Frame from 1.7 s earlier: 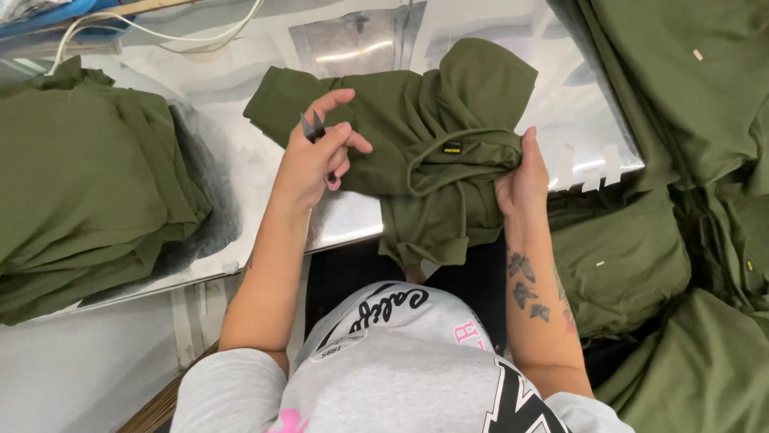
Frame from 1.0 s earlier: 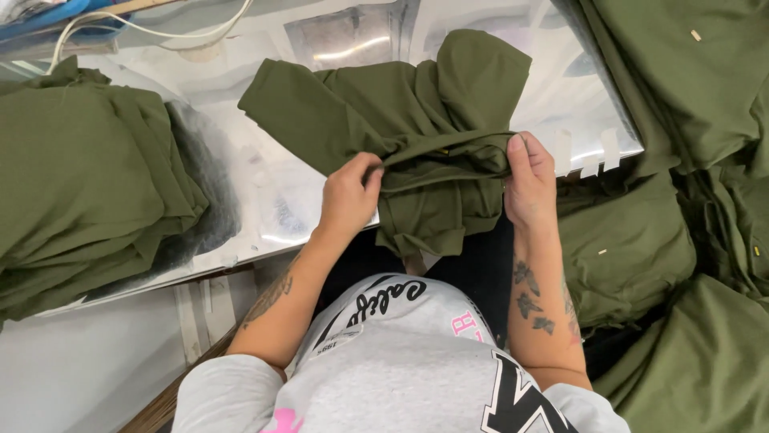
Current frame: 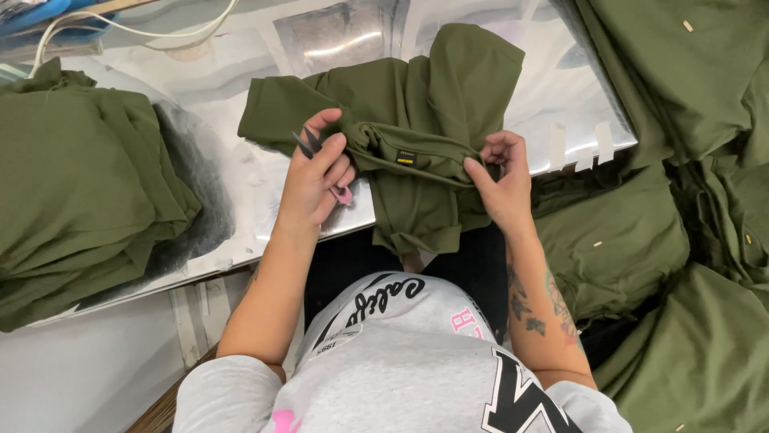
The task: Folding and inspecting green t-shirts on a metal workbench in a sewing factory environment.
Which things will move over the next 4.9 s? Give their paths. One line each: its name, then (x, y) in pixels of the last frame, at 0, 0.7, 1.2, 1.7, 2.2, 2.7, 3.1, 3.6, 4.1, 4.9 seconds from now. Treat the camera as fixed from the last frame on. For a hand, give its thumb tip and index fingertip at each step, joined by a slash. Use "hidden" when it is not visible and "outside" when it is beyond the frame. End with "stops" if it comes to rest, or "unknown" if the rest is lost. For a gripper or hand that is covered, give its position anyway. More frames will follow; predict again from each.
thread snips with pink handle: (322, 162) (344, 168) (341, 167) (384, 160) (341, 155) (373, 173) (371, 172) (369, 172) (380, 162) (372, 149)
left hand: (344, 140)/(339, 118) (367, 172)/(372, 161) (354, 160)/(365, 153) (388, 163)/(390, 125) (367, 154)/(371, 142) (380, 157)/(382, 151) (376, 147)/(377, 150) (374, 172)/(376, 147) (383, 171)/(372, 128) (375, 158)/(371, 121)
right hand: (468, 160)/(491, 142) (438, 197)/(445, 186) (428, 193)/(443, 165) (412, 185)/(428, 165) (386, 168)/(387, 153) (393, 161)/(394, 153) (393, 163)/(393, 155) (391, 160)/(393, 155) (390, 162)/(394, 155) (390, 165)/(400, 144)

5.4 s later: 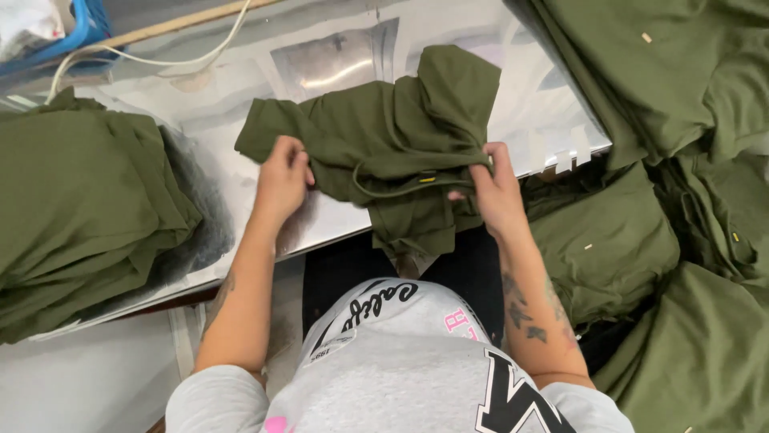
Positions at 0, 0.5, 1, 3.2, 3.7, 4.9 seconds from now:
green t-shirt: (396, 138) (337, 115) (369, 129) (358, 69) (356, 137) (359, 126)
right hand: (478, 162)/(480, 156) outside (468, 127)/(493, 123) (597, 52)/(617, 5) (498, 122)/(515, 105) (445, 174)/(468, 165)

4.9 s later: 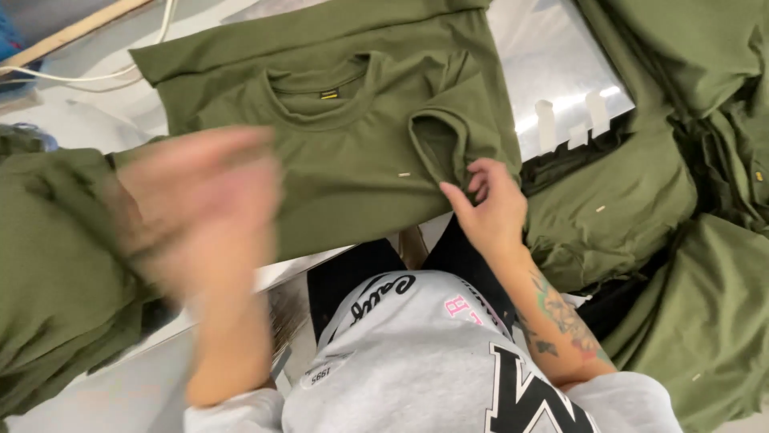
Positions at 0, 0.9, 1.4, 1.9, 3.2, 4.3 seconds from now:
green t-shirt: (342, 138) (346, 144) (344, 134) (345, 136) (324, 144) (333, 155)
thread snips with pink handle: hidden (346, 66) (341, 73) (349, 79) hidden (412, 163)
left hand: (323, 143)/(336, 118) (371, 65)/(366, 62) (372, 77)/(366, 70) (380, 87)/(373, 86) (424, 159)/(425, 138) (441, 167)/(437, 164)
right hand: (447, 183)/(473, 171) (377, 117)/(389, 81) (391, 79)/(407, 45) (396, 87)/(398, 77) (484, 180)/(481, 173) (508, 182)/(504, 163)

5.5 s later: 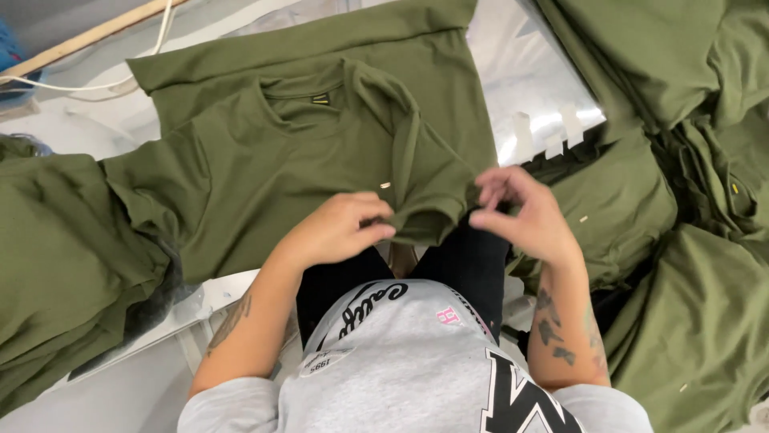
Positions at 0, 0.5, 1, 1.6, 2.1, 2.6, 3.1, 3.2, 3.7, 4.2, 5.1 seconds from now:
green t-shirt: (318, 150) (322, 149) (331, 152) (326, 150) (311, 174) (310, 162) (315, 159) (315, 159) (290, 153) (307, 146) (353, 135)
thread snips with pink handle: (370, 221) (313, 155) (264, 98) (259, 92) (312, 127) (311, 131) (315, 137) (313, 138) (222, 153) (143, 166) (282, 151)
left hand: (388, 230)/(396, 224) (262, 166)/(261, 141) (269, 100)/(252, 88) (258, 96)/(254, 94) (336, 120)/(327, 82) (334, 119)/(340, 135) (339, 133)/(345, 129) (340, 135)/(346, 129) (174, 151)/(119, 125) (152, 168)/(135, 170) (302, 143)/(313, 123)
right hand: (468, 218)/(479, 181) (487, 110)/(497, 77) (379, 79)/(379, 76) (378, 77)/(365, 93) (359, 95)/(350, 105) (378, 133)/(365, 114) (373, 142)/(368, 117) (371, 145)/(368, 118) (308, 159)/(304, 133) (322, 175)/(308, 128) (400, 192)/(402, 170)

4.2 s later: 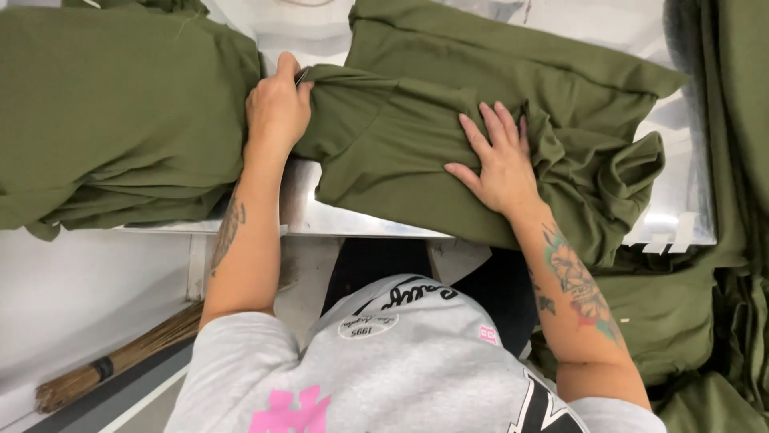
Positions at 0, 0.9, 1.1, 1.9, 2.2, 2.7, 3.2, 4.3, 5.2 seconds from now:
green t-shirt: (451, 132) (498, 144) (505, 148) (516, 159) (514, 158) (509, 156) (515, 153) (490, 136) (514, 119)
thread snips with pink handle: (300, 77) (424, 125) (451, 135) (440, 200) (452, 258) hidden hidden outside outside
left hand: (306, 82)/(293, 77) (441, 127)/(464, 114) (446, 135)/(468, 119) (442, 195)/(449, 189) (461, 257)/(488, 232) (436, 240)/(460, 243) (388, 168)/(386, 151) outside outside
right hand: (449, 164)/(463, 117) (513, 214)/(527, 196) (524, 219)/(546, 202) (495, 240)/(491, 251) (481, 252)/(477, 252) (517, 237)/(532, 219) (610, 224)/(607, 228) (677, 99)/(683, 97) (679, 65)/(694, 61)

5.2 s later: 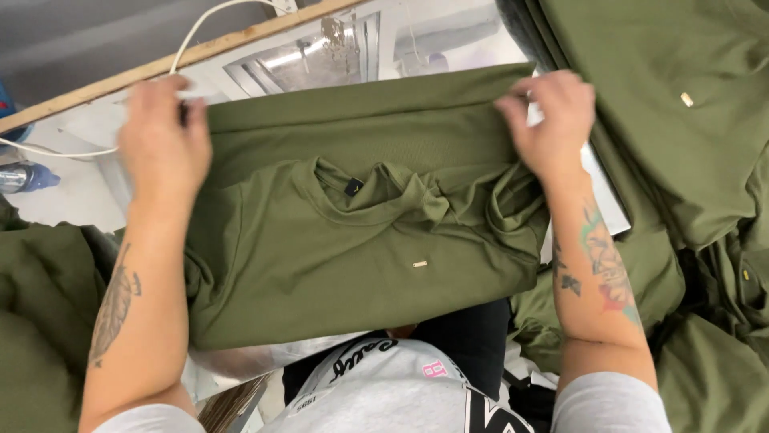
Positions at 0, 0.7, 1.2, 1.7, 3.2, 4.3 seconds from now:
green t-shirt: (367, 210) (371, 221) (351, 228) (350, 226) (334, 234) (362, 249)
thread snips with pink handle: (184, 112) (329, 171) (437, 215) (407, 245) (173, 148) hidden
left hand: (198, 103)/(189, 86) (410, 111)/(416, 92) (440, 221)/(454, 204) (411, 245)/(412, 240) (210, 147)/(163, 124) (326, 301)/(324, 282)
right hand: (508, 94)/(521, 84) (508, 137)/(522, 110) (460, 226)/(463, 218) (453, 235)/(453, 231) (430, 245)/(434, 230) (368, 274)/(381, 262)

